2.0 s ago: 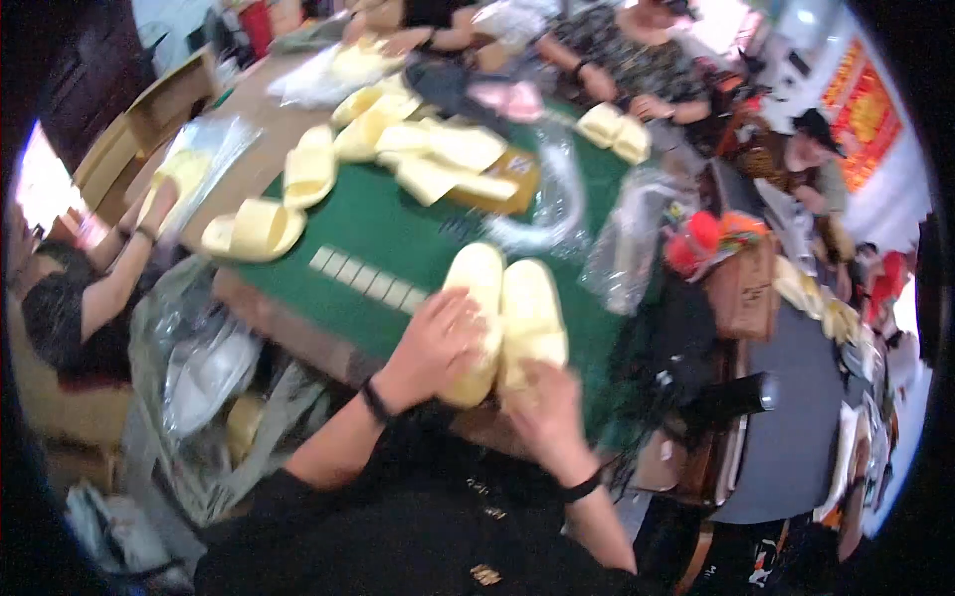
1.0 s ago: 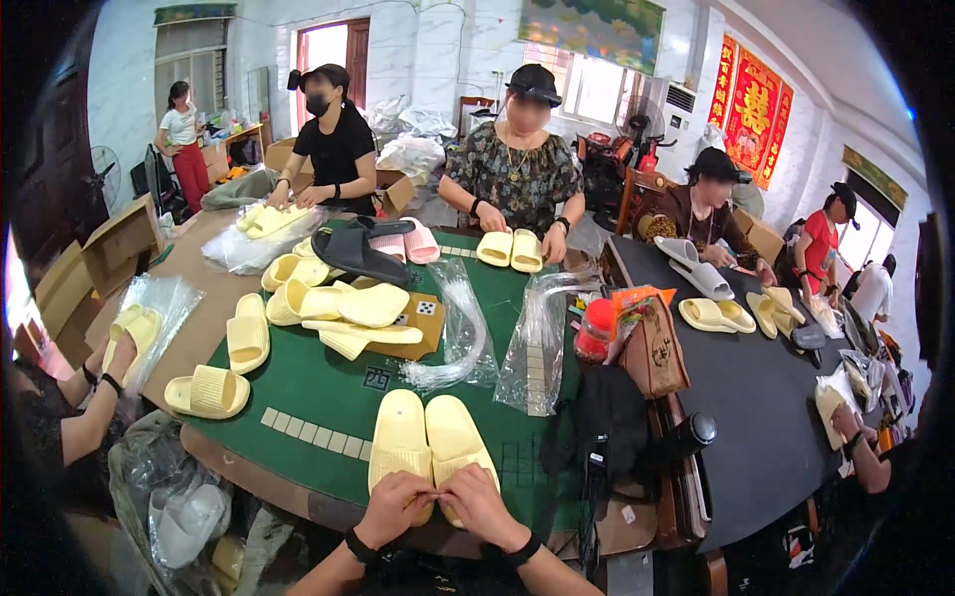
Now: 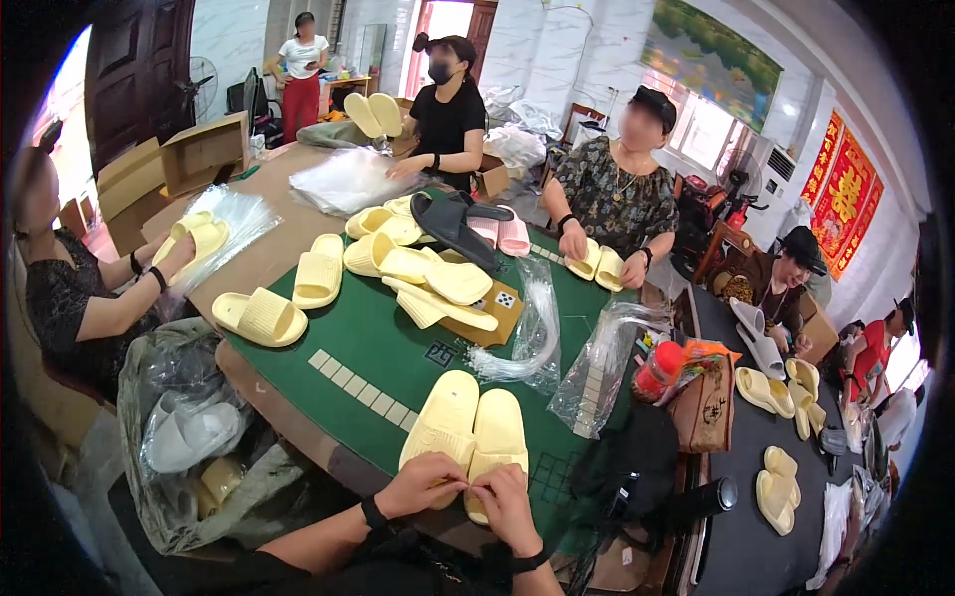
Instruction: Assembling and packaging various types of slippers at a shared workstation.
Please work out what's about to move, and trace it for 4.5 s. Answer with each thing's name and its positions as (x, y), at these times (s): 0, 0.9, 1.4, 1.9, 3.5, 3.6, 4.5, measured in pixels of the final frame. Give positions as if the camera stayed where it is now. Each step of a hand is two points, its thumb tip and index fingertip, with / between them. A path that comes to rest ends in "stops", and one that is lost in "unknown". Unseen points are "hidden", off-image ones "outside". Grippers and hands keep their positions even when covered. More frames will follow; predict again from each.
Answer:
pair of yellow slippers: (470, 443) (467, 442) (467, 442) (468, 441) (467, 442) (467, 442) (395, 374)
left hand: (463, 488)/(461, 480) (464, 489)/(462, 481) (462, 490)/(461, 482) (461, 492)/(461, 484) (460, 490)/(460, 482) (459, 489)/(459, 481) (408, 387)/(400, 376)
right hand: (472, 490)/(476, 486) (478, 490)/(483, 487) (479, 494)/(483, 490) (469, 493)/(474, 489) (473, 493)/(478, 491) (475, 493)/(480, 490) (556, 521)/(561, 515)

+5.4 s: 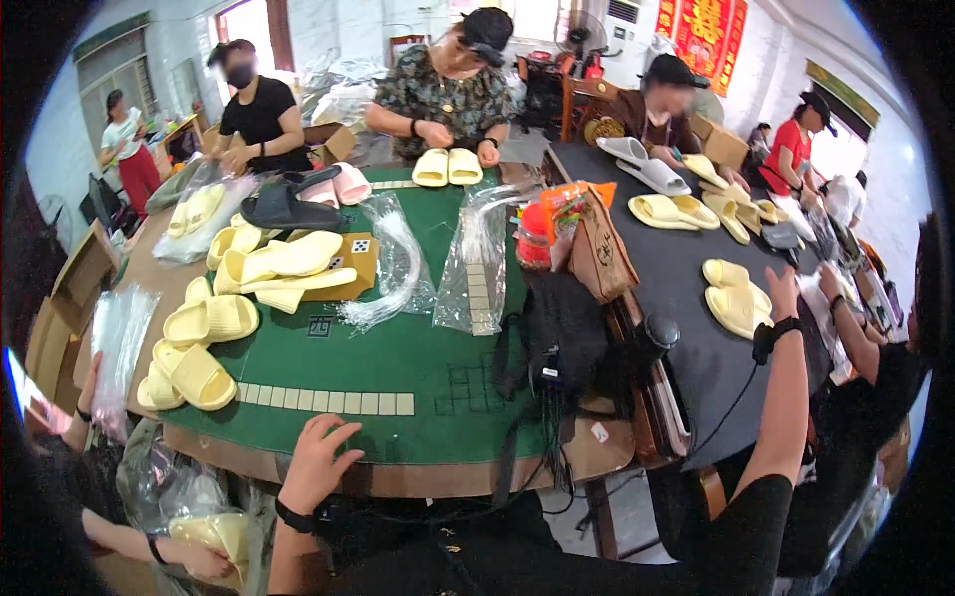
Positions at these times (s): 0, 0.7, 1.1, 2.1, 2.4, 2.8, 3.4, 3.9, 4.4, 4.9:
pair of yellow slippers: (737, 298) (792, 260) (541, 322) (381, 386) (394, 379) (392, 378) (371, 387) (376, 382) (384, 388) (387, 388)
left hand: (359, 457)/(357, 429) (377, 457)/(373, 432) (363, 480)/(359, 455) (369, 439)/(369, 425) (325, 405)/(324, 391) (344, 347)/(343, 331) (353, 362)/(352, 360) (364, 373)/(363, 369) (374, 379)/(373, 376) (379, 379)/(379, 374)
right hand: (766, 270)/(782, 268) (800, 252)/(799, 250) (617, 295)/(607, 274) (418, 386)/(411, 371) (380, 351)/(377, 345) (405, 332)/(403, 329) (386, 354)/(387, 346) (365, 359)/(370, 355) (377, 370)/(380, 364) (390, 367)/(395, 362)

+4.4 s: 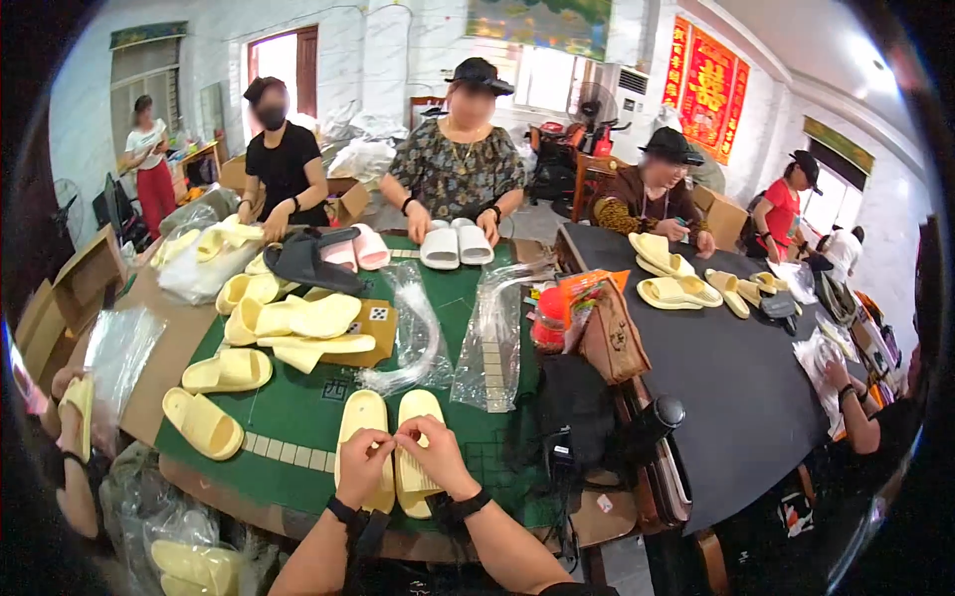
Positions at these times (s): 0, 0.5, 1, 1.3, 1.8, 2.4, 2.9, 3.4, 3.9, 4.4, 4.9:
right hand: (397, 437)/(400, 431) (409, 435)/(414, 430) stops

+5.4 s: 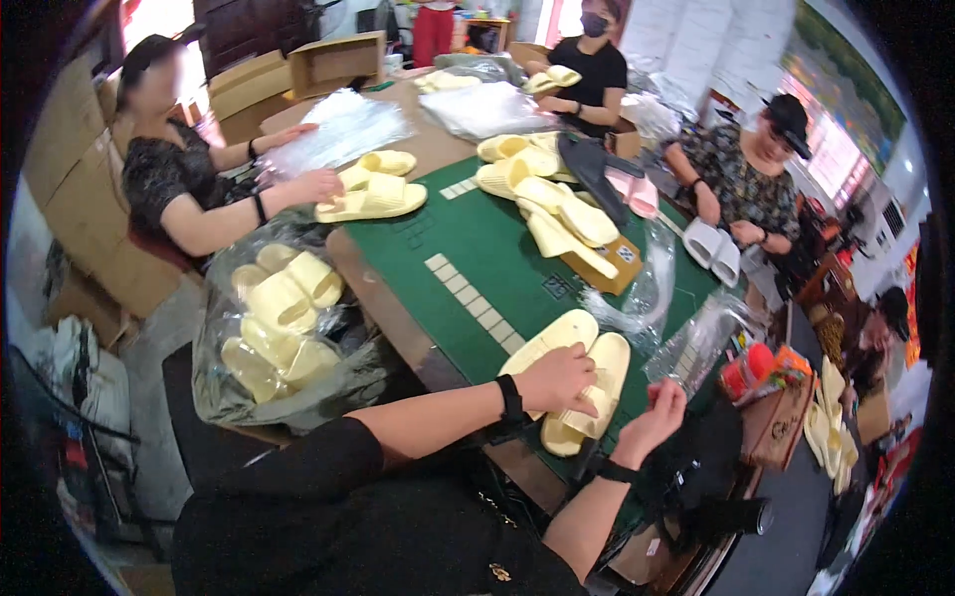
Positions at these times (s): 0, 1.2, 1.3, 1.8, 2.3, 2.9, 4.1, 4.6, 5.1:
pair of yellow slippers: (567, 380) (410, 188) stops
pair of white slippers: hidden (810, 540) (810, 540) (774, 529) (832, 531) (692, 382) (577, 388) (571, 390) (573, 395)
left hand: (591, 413)/(580, 383) (515, 416)/(543, 397) (514, 414)/(541, 395) (481, 395)/(502, 373) (509, 398)/(530, 377) (470, 387)/(486, 363) (522, 426)/(555, 408) (527, 418)/(533, 411) (586, 359)/(597, 344)
right hand: (668, 382)/(663, 382) (703, 546)/(715, 537) (764, 574)/(772, 569) (804, 509)/(798, 515) unknown

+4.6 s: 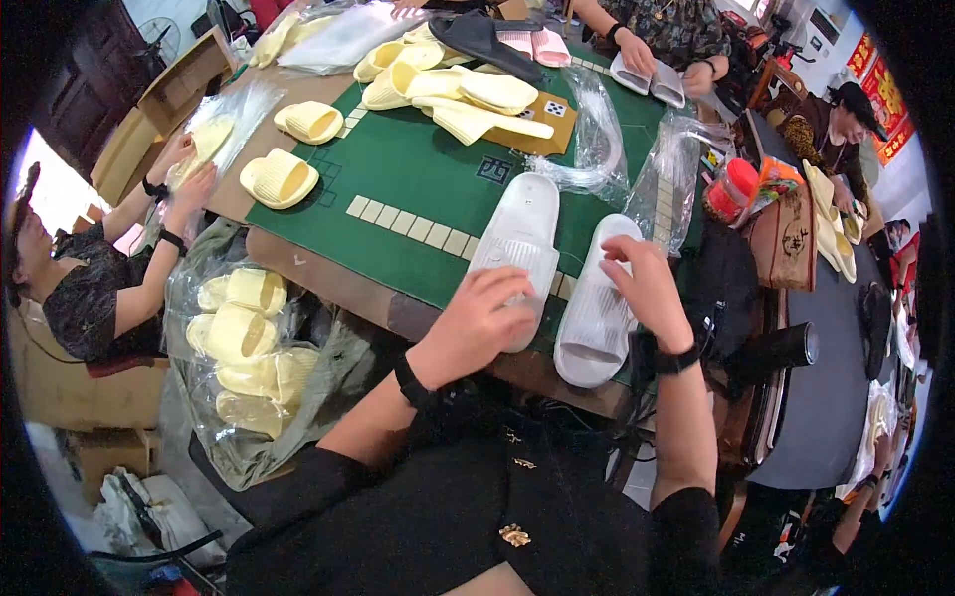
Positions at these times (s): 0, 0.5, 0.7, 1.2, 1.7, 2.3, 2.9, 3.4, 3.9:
left hand: (524, 328)/(525, 318) (558, 237)/(563, 217) (581, 245)/(578, 240) (572, 245)/(572, 248) (560, 217)/(566, 228) (588, 237)/(588, 235) (549, 235)/(547, 235) (544, 238)/(543, 236) (539, 234)/(537, 234)
right hand: (603, 267)/(605, 255) (608, 224)/(606, 226) (610, 225)/(609, 226) (604, 229)/(600, 233) (592, 252)/(590, 252) (602, 237)/(607, 226) (557, 243)/(559, 240) stops

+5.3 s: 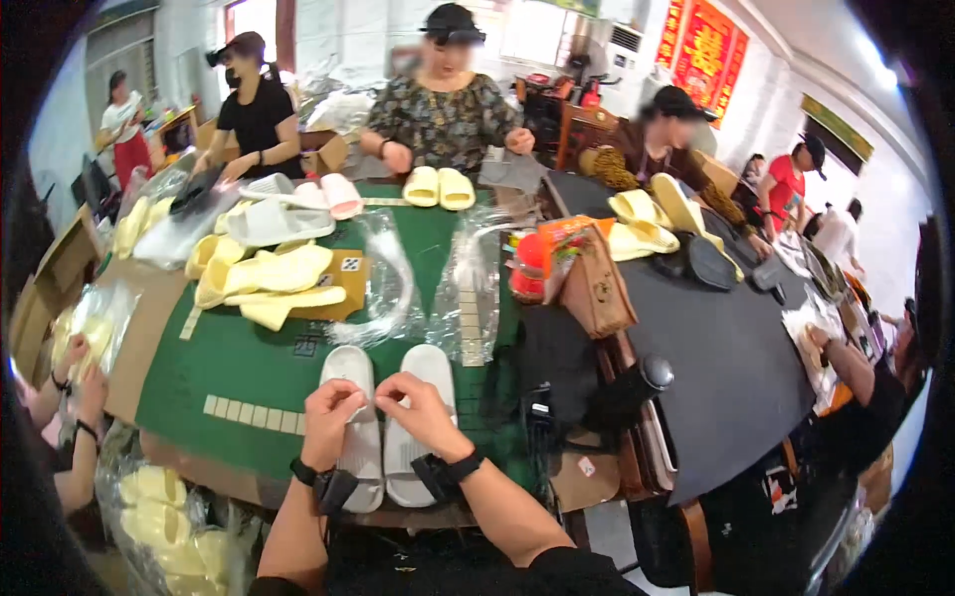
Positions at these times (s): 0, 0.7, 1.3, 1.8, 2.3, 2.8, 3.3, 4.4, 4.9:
pair of white slippers: (386, 426) (359, 435) (355, 437) (349, 443) (357, 437) (351, 465) (136, 374) (149, 362) (149, 362)
pair of yellow slippers: hidden hidden hidden hidden hidden hidden hidden (708, 333) (769, 308)
left hand: (360, 396)/(360, 393) (369, 394)/(371, 390) (361, 388)/(364, 385) (368, 387)/(371, 385) (419, 422)/(404, 404) (417, 465)/(390, 447) (193, 349)/(172, 322) (349, 480)/(347, 457) (348, 478)/(344, 456)
right hand: (380, 400)/(382, 393) (389, 397)/(391, 394) (392, 397)/(394, 392) (395, 396)/(396, 392) (440, 353)/(435, 353) (464, 340)/(460, 343) (430, 360)/(428, 362) (739, 307)/(754, 303) (816, 286)/(806, 288)

